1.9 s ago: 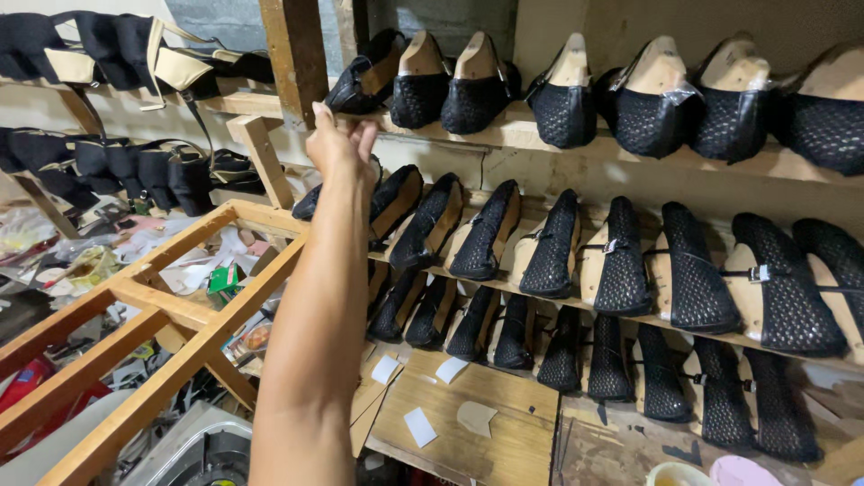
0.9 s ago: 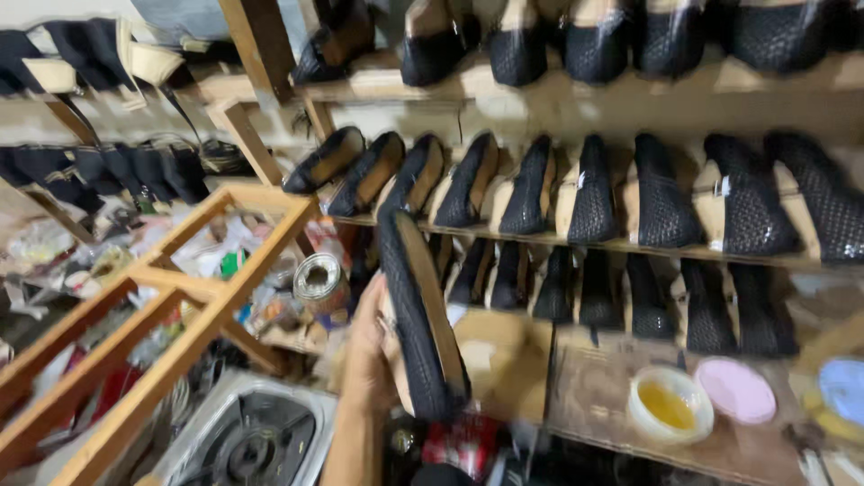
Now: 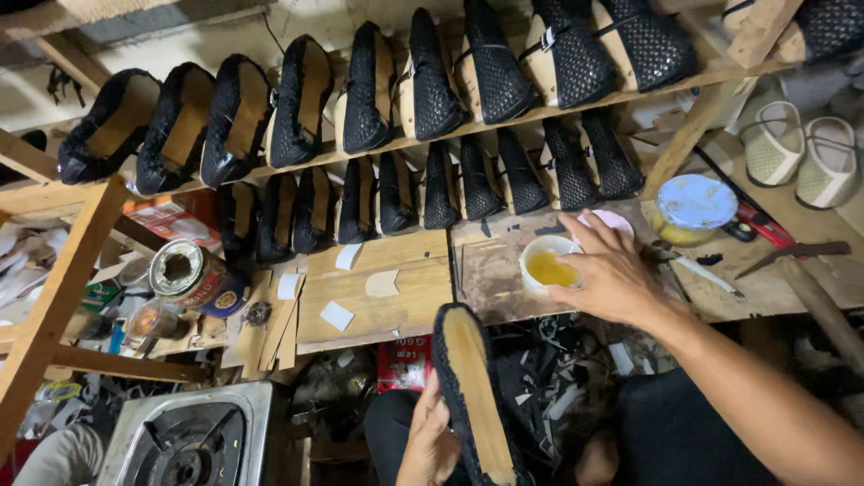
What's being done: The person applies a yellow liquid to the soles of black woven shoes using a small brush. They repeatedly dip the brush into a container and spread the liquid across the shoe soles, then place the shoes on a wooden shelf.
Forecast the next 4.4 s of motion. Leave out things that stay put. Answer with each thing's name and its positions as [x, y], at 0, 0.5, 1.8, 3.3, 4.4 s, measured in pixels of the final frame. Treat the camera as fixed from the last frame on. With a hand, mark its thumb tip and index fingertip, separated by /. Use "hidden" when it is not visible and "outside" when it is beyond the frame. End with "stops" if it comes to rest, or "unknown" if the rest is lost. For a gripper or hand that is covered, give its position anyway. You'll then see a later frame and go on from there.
black woven shoe on a wooden last: [474, 398] [497, 401] [504, 411] [527, 415] [492, 394]
left hand: [440, 403]/[452, 358] [453, 372]/[480, 338] [466, 384]/[476, 340] [499, 386]/[516, 334] [454, 350]/[469, 315]
right hand: [547, 294]/[559, 261] [562, 284]/[575, 306] [541, 305]/[547, 278] [542, 381]/[520, 367] [540, 292]/[556, 277]

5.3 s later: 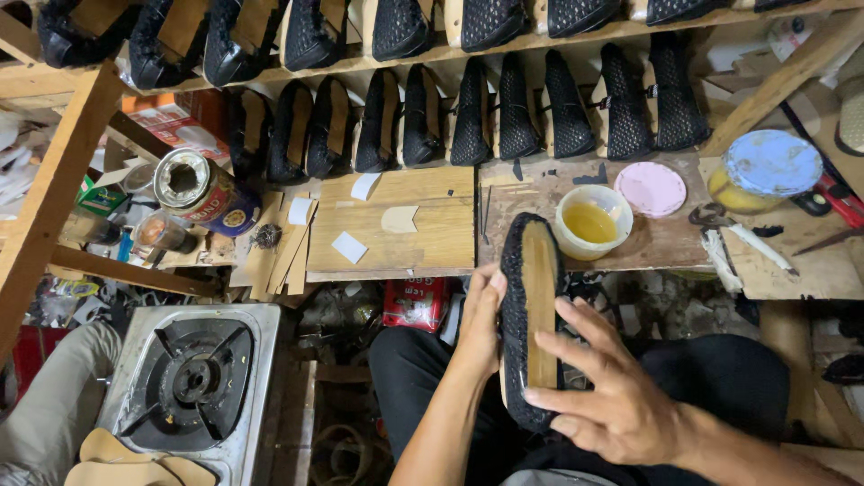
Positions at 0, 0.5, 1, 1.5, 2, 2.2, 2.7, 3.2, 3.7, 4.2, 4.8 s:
black woven shoe on a wooden last: [532, 321] [496, 316] [517, 292] [536, 303] [541, 313] [541, 315] [533, 311] [526, 312] [520, 325] [507, 339] [546, 353]
left hand: [495, 272]/[513, 254] [455, 290]/[490, 272] [476, 265]/[497, 234] [501, 270]/[519, 242] [511, 276]/[534, 259] [508, 272]/[541, 269] [495, 270]/[535, 271] [496, 279]/[501, 247] [486, 305]/[487, 261] [458, 317]/[485, 270] [516, 351]/[526, 281]
right hand: [559, 416]/[534, 389] [563, 252]/[593, 230] [557, 409]/[528, 378] [552, 395]/[527, 366] [546, 414]/[521, 393] [542, 414]/[519, 394] [544, 424]/[524, 402] [546, 435]/[525, 408] [570, 305]/[561, 280] [571, 249]/[589, 230] [547, 314]/[536, 264]

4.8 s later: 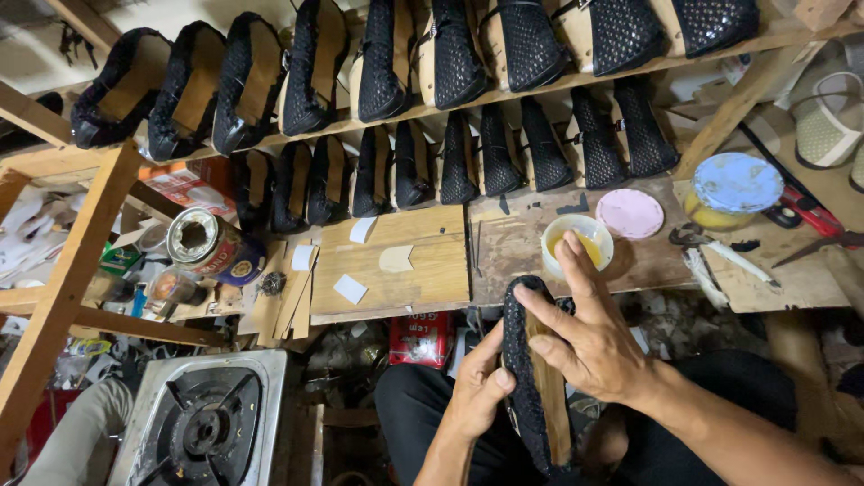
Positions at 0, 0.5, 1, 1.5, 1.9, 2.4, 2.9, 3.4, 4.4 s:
black woven shoe on a wooden last: [539, 378] [538, 378] [539, 379] [468, 344] [479, 358] [483, 337] [506, 324] [512, 334] [507, 338]
left hand: [507, 377]/[516, 310] [519, 394]/[513, 319] [527, 400]/[512, 325] [401, 345]/[442, 312] [402, 353]/[471, 322] [445, 344]/[457, 306] [476, 328]/[481, 297] [476, 327]/[489, 300] [480, 356]/[487, 312]
right hand: [534, 339]/[519, 292] [548, 344]/[528, 315] [553, 328]/[539, 300] [571, 351]/[548, 312] [550, 286]/[537, 261] [569, 259]/[570, 272] [520, 424]/[496, 385] [522, 426]/[498, 398] [526, 421]/[504, 396]

